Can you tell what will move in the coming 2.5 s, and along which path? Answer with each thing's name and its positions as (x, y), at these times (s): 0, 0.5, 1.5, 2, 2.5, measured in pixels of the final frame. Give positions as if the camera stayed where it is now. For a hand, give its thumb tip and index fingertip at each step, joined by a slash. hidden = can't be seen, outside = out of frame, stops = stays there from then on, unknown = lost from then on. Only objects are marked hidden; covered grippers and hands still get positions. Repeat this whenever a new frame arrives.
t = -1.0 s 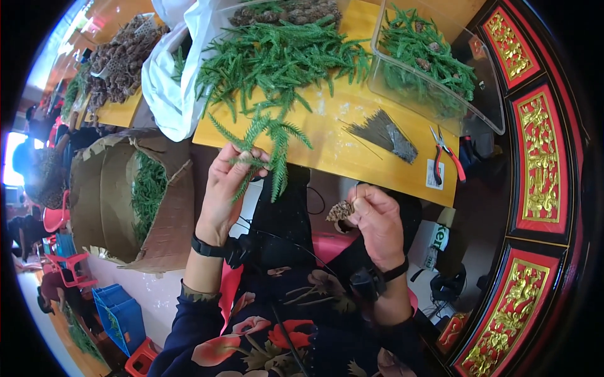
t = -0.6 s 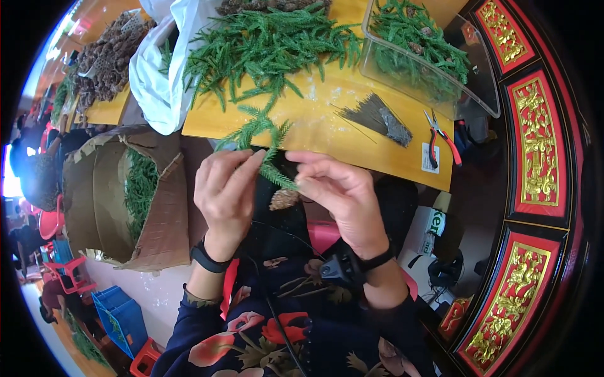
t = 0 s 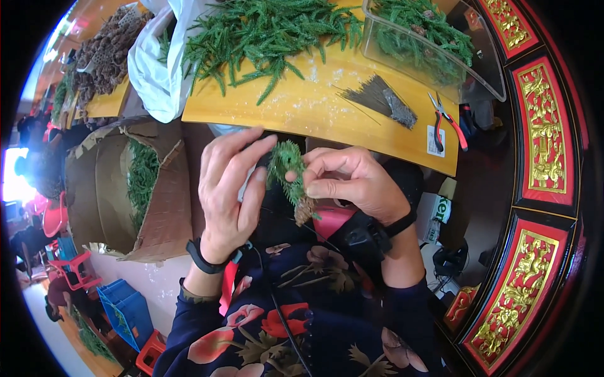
green artificial pine sprig: (287, 168) (314, 178) (295, 153) (296, 157) (294, 164)
small brown pine cone: (303, 209) (335, 203) (302, 173) stops
left hand: (262, 169)/(265, 144) (299, 179)/(304, 163) (279, 154)/(284, 150) (283, 159)/(291, 154) (283, 163)/(289, 155)
right hand: (310, 193)/(308, 192) (338, 188)/(338, 185) (312, 164)/(318, 160) (307, 166)/(313, 162) (304, 181)/(319, 163)

